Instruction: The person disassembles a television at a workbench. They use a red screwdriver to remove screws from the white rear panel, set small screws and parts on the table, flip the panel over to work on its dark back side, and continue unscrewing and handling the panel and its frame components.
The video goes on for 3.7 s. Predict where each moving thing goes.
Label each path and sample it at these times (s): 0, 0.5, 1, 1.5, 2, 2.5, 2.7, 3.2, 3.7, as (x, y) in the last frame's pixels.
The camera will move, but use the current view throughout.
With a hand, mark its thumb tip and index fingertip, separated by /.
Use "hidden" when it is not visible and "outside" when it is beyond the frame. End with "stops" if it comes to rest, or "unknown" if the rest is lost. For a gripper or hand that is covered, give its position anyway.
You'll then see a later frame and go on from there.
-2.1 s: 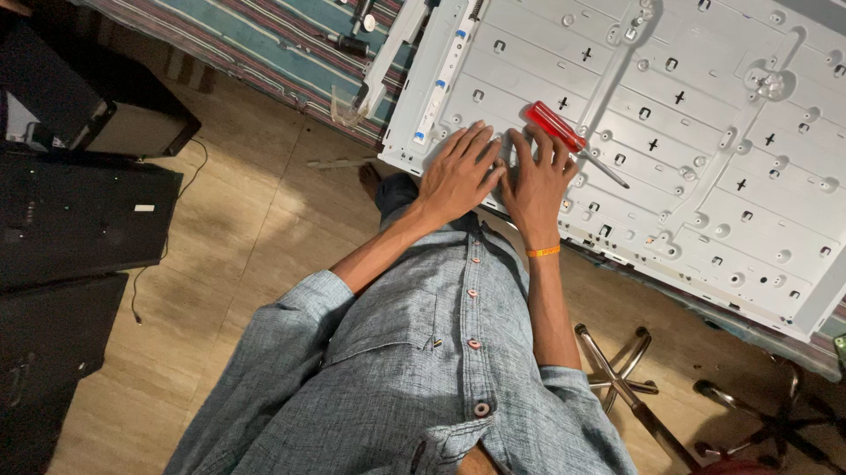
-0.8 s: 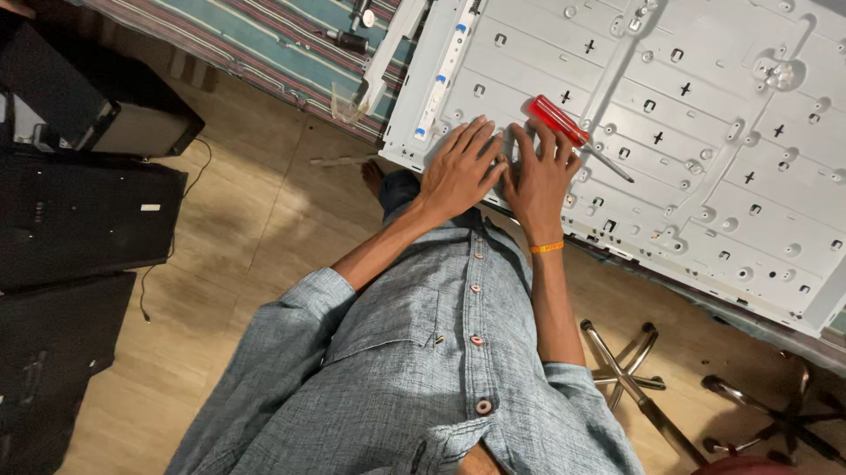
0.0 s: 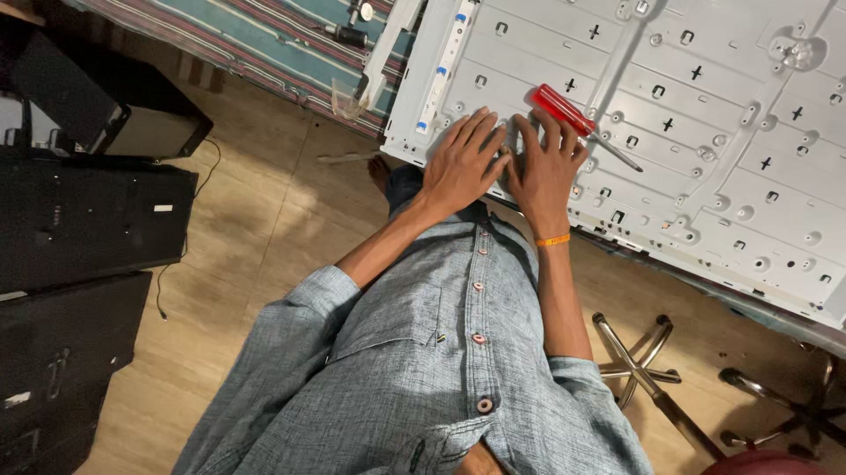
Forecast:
red-handled screwdriver: (582, 124) (582, 124) (582, 124) (582, 124) (582, 124) (588, 123) (594, 118) (578, 101) (569, 126)
left hand: (506, 159)/(501, 126) (506, 159)/(501, 127) (507, 159)/(502, 128) (510, 160)/(506, 128) (510, 159)/(505, 127) (490, 154)/(488, 129) (440, 130)/(437, 111) (438, 127)/(435, 105) (441, 118)/(441, 89)
right hand: (508, 153)/(519, 118) (508, 153)/(519, 119) (509, 150)/(522, 118) (512, 151)/(525, 119) (521, 152)/(525, 120) (558, 114)/(566, 83) (573, 109)/(582, 74) (582, 103)/(636, 75) (568, 127)/(610, 110)

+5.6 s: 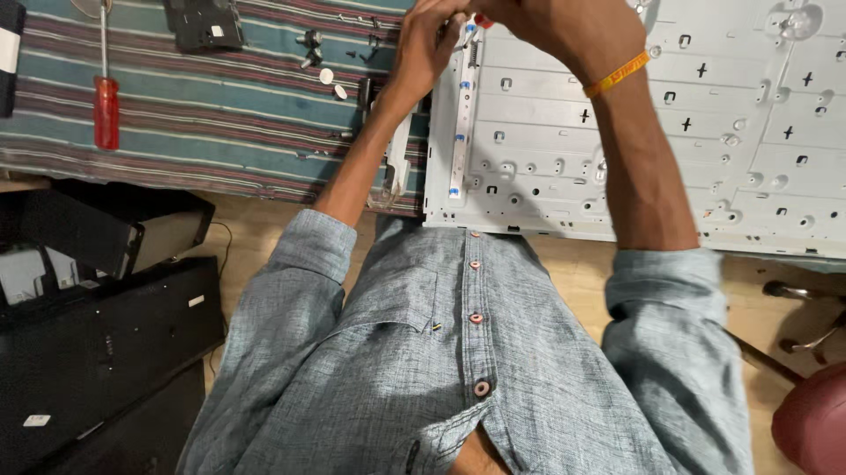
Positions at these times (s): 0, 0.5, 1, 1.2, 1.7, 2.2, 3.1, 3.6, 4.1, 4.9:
red-handled screwdriver: hidden hidden (487, 32) (487, 33) (495, 29) (494, 26) (493, 22) (491, 64) (508, 62) (477, 16)
left hand: (464, 12)/outside (494, 9)/outside (485, 39)/(491, 28) (482, 49)/(490, 41) (490, 43)/(498, 23) (483, 38)/(489, 28) (476, 43)/(482, 16) (505, 11)/(510, 50) (505, 48)/(526, 27) (475, 37)/(479, 29)

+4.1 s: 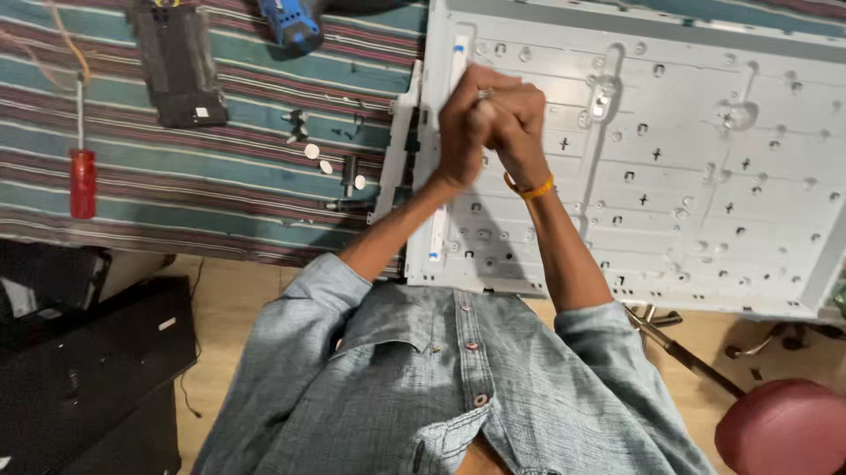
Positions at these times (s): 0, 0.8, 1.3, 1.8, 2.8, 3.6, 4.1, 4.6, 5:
red-handled screwdriver: (484, 116) (455, 83) (458, 85) (456, 86) (458, 71) (461, 74) (445, 71) (471, 59) (464, 39)
left hand: (481, 110)/(501, 83) (452, 77)/(457, 68) (461, 69)/(456, 64) (446, 72)/(456, 55) (454, 75)/(461, 62) (461, 72)/(454, 67) (443, 71)/(445, 57) (462, 75)/(455, 52) (460, 68)/(447, 40)
right hand: (481, 105)/(489, 130) (457, 80)/(443, 55) (465, 70)/(455, 61) (459, 73)/(445, 57) (461, 66)/(460, 47) (461, 77)/(450, 53) (444, 72)/(421, 37) (449, 41)/outside (451, 45)/outside

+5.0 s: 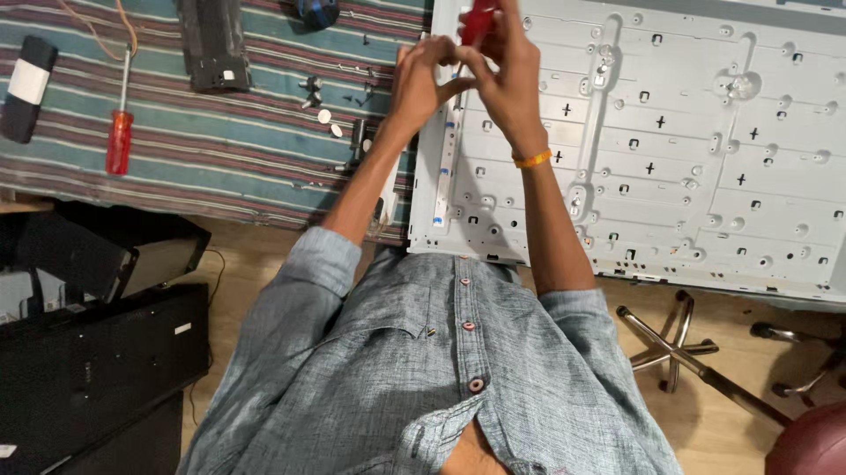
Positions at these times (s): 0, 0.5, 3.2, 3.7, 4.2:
red-handled screwdriver: (472, 34) (555, 77) (537, 146) stops
left hand: (471, 77)/(459, 51) (435, 77)/(461, 81) (446, 189)/(443, 181) (437, 241)/(435, 211) (438, 235)/(440, 218)
right hand: (462, 50)/outside (584, 75)/(617, 52) unknown

